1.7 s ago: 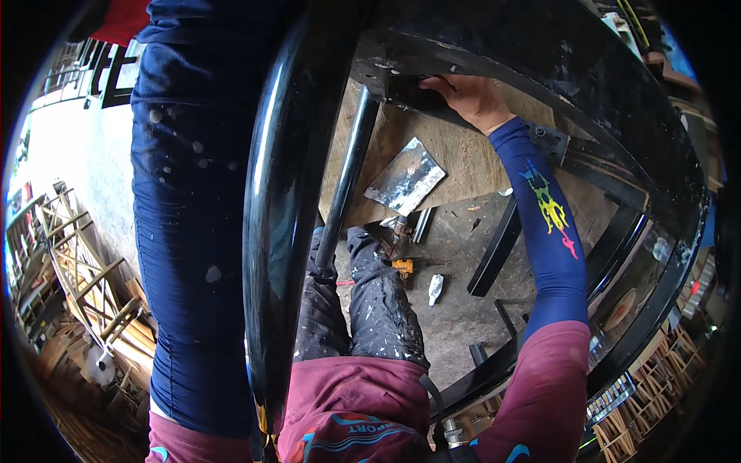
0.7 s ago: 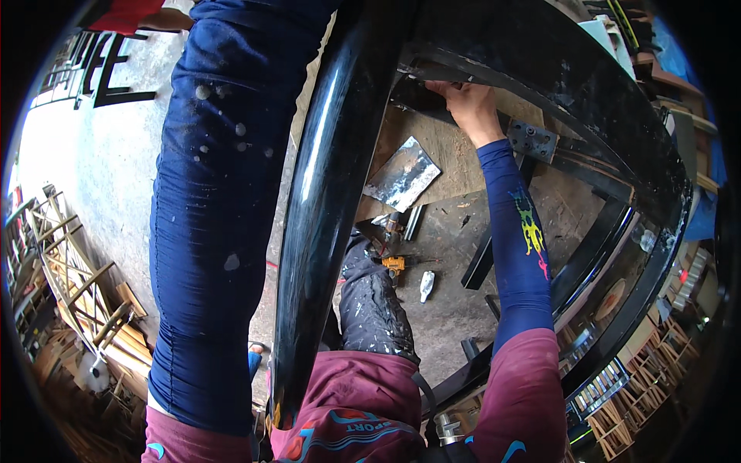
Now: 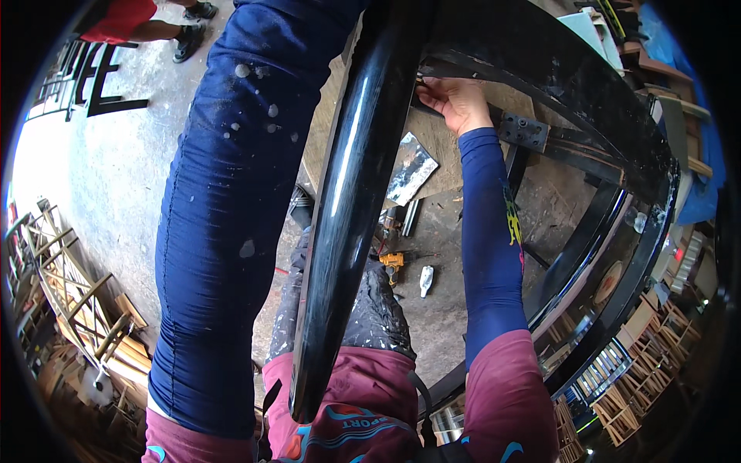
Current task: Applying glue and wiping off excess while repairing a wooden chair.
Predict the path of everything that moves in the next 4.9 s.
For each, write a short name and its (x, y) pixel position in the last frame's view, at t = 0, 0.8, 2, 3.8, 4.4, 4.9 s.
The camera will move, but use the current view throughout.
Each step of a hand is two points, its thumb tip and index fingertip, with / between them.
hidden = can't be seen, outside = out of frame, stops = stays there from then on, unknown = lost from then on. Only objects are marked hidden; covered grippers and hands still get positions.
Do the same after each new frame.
black wooden chair: (533, 52) (531, 55) (523, 46) (507, 63) stops
right hand: (432, 73)/(434, 71) (442, 90)/(439, 82) (435, 78)/(430, 79) (426, 80)/(421, 88) (439, 73)/(432, 68) (430, 87)/(425, 73)

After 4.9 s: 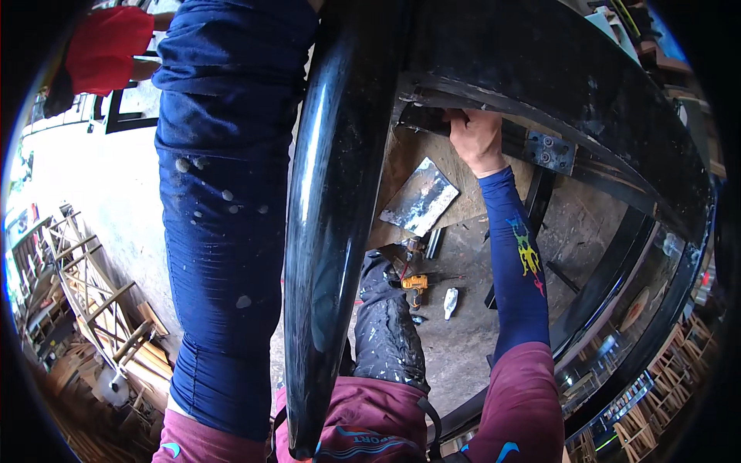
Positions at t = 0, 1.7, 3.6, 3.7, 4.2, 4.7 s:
right hand: (447, 106)/(441, 91) (433, 107)/(428, 90) (442, 96)/(439, 99) (446, 92)/(443, 98) (464, 95)/(459, 94) (438, 101)/(434, 92)

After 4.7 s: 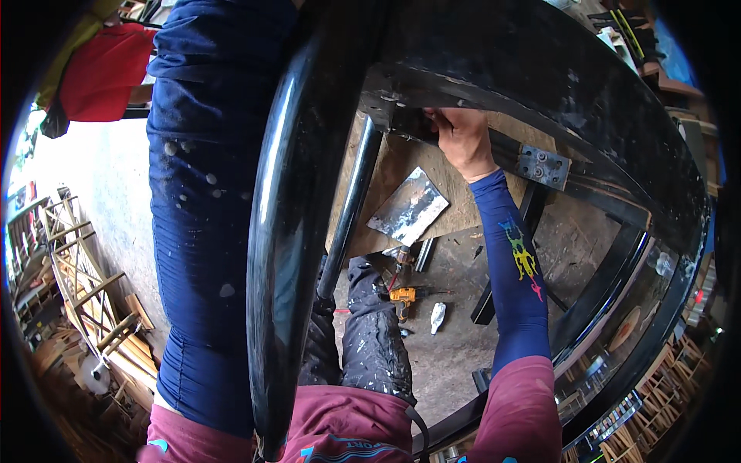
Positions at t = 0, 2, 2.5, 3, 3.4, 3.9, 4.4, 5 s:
black wooden chair: (515, 69) (538, 98) (538, 117) (501, 96) (517, 92) (520, 81) (534, 84) (524, 77)
left hand: outside outside outside (329, 140)/(315, 113) (365, 196)/(352, 149) (366, 194)/(357, 144) (370, 194)/(360, 141) (393, 178)/(361, 137)
right hand: (434, 110)/(429, 101) (427, 129)/(430, 119) (460, 94)/(444, 110) (444, 127)/(442, 109) (442, 129)/(432, 109) (439, 126)/(438, 103) (444, 124)/(438, 111) (441, 121)/(429, 105)

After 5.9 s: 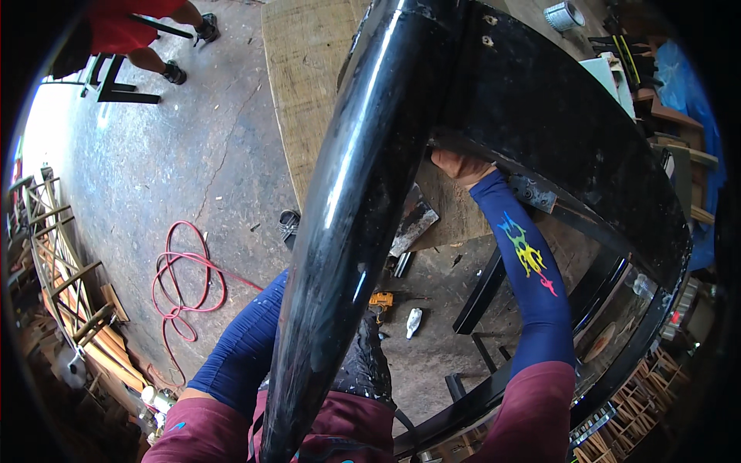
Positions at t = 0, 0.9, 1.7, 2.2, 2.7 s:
black wooden chair: (538, 116) (515, 117) (538, 160) (531, 155) (530, 145)
left hand: (404, 177)/(386, 133) (416, 171)/(417, 159) outside unknown
right hand: (447, 149)/(439, 135) (433, 126)/(427, 132) (430, 150)/(431, 128) (399, 146)/(406, 116) (447, 145)/(459, 119)

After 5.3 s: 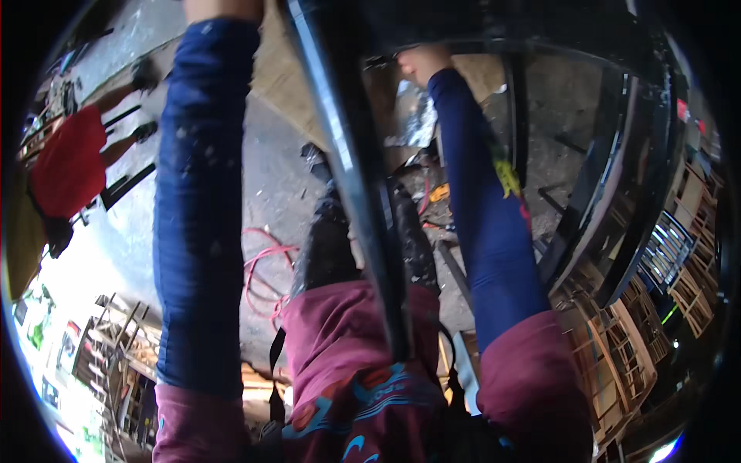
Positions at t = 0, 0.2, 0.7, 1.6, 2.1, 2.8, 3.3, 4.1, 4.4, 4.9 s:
black wooden chair: (486, 23) (521, 17) (502, 14) (512, 10) (519, 15) outside (544, 22) (552, 29) (540, 22) (538, 19)
right hand: (428, 35)/(413, 41) (515, 56)/(514, 58) (522, 44)/(521, 35) (524, 50)/(521, 26) (522, 71)/(518, 63) unknown

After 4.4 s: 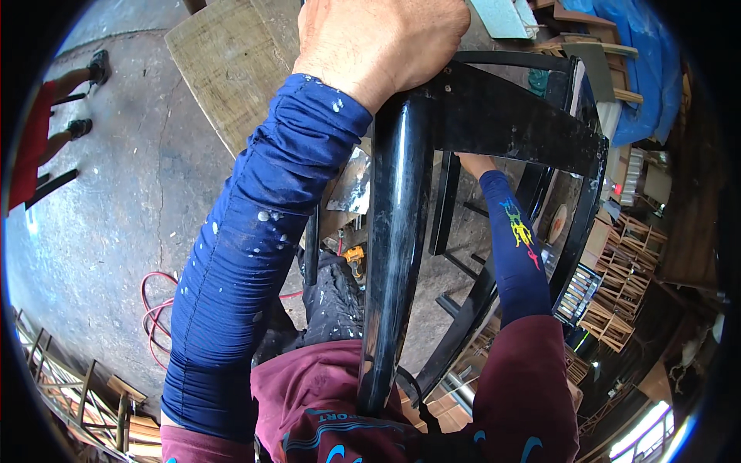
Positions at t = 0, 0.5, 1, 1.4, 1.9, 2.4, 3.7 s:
black wooden chair: (492, 118) (493, 116) (491, 116) (496, 116) (472, 133) (453, 124) (488, 110)

